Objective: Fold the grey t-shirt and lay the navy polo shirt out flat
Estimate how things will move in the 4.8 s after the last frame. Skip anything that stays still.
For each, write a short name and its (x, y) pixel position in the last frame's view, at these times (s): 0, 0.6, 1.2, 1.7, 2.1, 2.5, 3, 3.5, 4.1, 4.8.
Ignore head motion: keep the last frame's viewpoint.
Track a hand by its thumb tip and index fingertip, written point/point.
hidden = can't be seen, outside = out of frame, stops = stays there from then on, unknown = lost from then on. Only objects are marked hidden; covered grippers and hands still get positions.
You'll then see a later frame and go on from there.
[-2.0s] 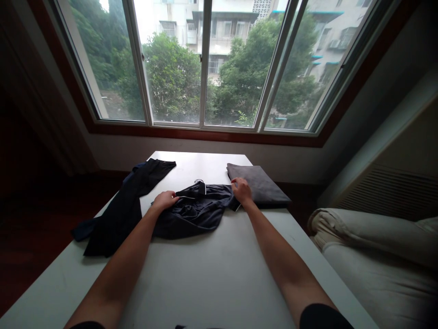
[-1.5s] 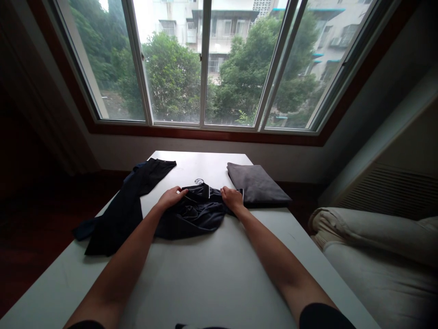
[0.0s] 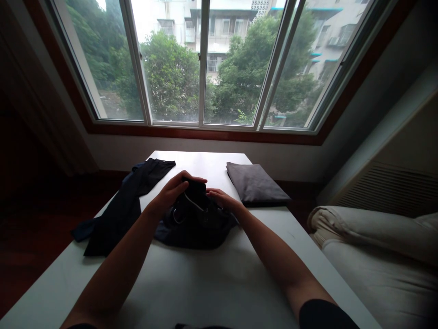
navy polo shirt: (196, 219) (196, 216) (198, 216) (200, 213) (200, 214) (199, 213) (201, 211) (200, 213) (198, 209) (199, 201)
left hand: (190, 182)/(193, 183) (182, 173)/(183, 173) (182, 175)/(180, 173) (184, 186)/(181, 187) (176, 176)/(178, 179) (175, 172)/(175, 177) (177, 173)/(174, 178) (184, 192)/(180, 192) (169, 186)/(169, 187) (153, 170)/(156, 169)
right hand: (207, 194)/(202, 195) (211, 196)/(212, 193) (218, 191)/(219, 187) (224, 177)/(226, 177) (222, 192)/(221, 190) (223, 197)/(225, 197) (232, 176)/(232, 180) (234, 172)/(233, 176) (240, 167)/(238, 171) (240, 166)/(238, 173)

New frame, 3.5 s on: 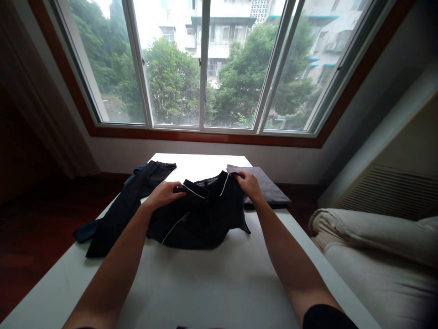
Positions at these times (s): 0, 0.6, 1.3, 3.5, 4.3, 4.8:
navy polo shirt: (201, 215) (199, 210) (200, 203) (189, 228) (190, 240) (192, 227)
left hand: (185, 193)/(181, 193) (170, 188)/(171, 189) (155, 172)/(158, 171) (149, 147)/(144, 145) (186, 190)/(182, 188) (185, 183)/(179, 179)

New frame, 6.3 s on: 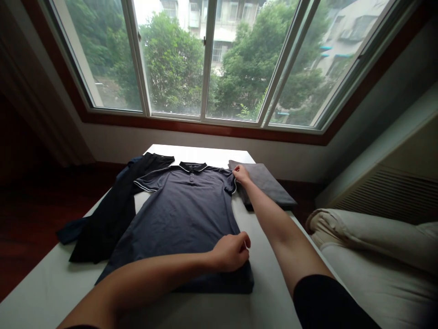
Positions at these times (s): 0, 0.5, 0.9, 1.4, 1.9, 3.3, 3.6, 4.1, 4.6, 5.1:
navy polo shirt: (186, 219) (186, 219) (186, 218) (191, 228) (190, 225) (191, 225) (191, 225) (192, 221) (190, 219) (188, 218)
left hand: (247, 255)/(251, 248) (259, 288)/(253, 277) (258, 287)/(257, 271) (150, 178)/(145, 173) (138, 162)/(139, 164) (178, 186)/(173, 179) (183, 186)/(180, 178) (179, 173)/(175, 169) (182, 184)/(181, 178) (160, 260)/(175, 237)

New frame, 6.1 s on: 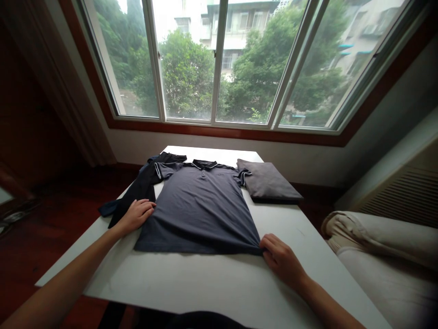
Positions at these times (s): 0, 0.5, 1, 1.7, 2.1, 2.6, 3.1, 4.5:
left hand: (153, 209)/(156, 210) (145, 210)/(142, 206) (127, 209)/(133, 194) (137, 251)/(146, 248) (144, 229)/(144, 233) (140, 230)/(141, 231) (132, 239)/(135, 238) (135, 244)/(141, 238)
right hand: (269, 251)/(263, 254) (267, 253)/(258, 251) (265, 264)/(251, 250) (256, 267)/(250, 258) (261, 254)/(250, 249) (255, 251)/(248, 250) (262, 259)/(255, 260) (268, 258)/(265, 256)

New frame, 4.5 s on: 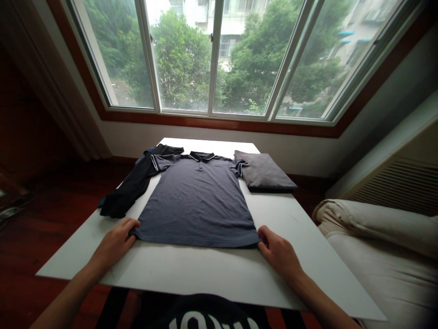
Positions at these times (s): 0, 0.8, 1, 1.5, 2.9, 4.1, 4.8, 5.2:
left hand: (134, 234)/(140, 228) (128, 235)/(138, 232) (129, 235)/(137, 233) (129, 238)/(136, 238) (176, 193)/(178, 190) (176, 178)/(173, 174) (182, 185)/(180, 177) (182, 185)/(179, 176)
right hand: (263, 242)/(260, 240) (266, 248)/(260, 244) (267, 251)/(260, 246) (268, 252)/(262, 249) (231, 187)/(230, 188) (224, 179)/(225, 172) unknown

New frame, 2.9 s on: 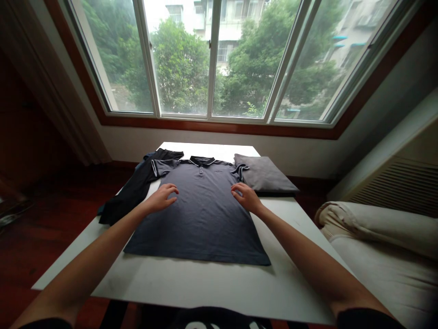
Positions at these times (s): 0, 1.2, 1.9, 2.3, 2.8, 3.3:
left hand: (176, 200)/(179, 196) (176, 184)/(173, 179) (182, 190)/(180, 182) stops
right hand: (232, 193)/(231, 193) (224, 183)/(225, 177) unknown

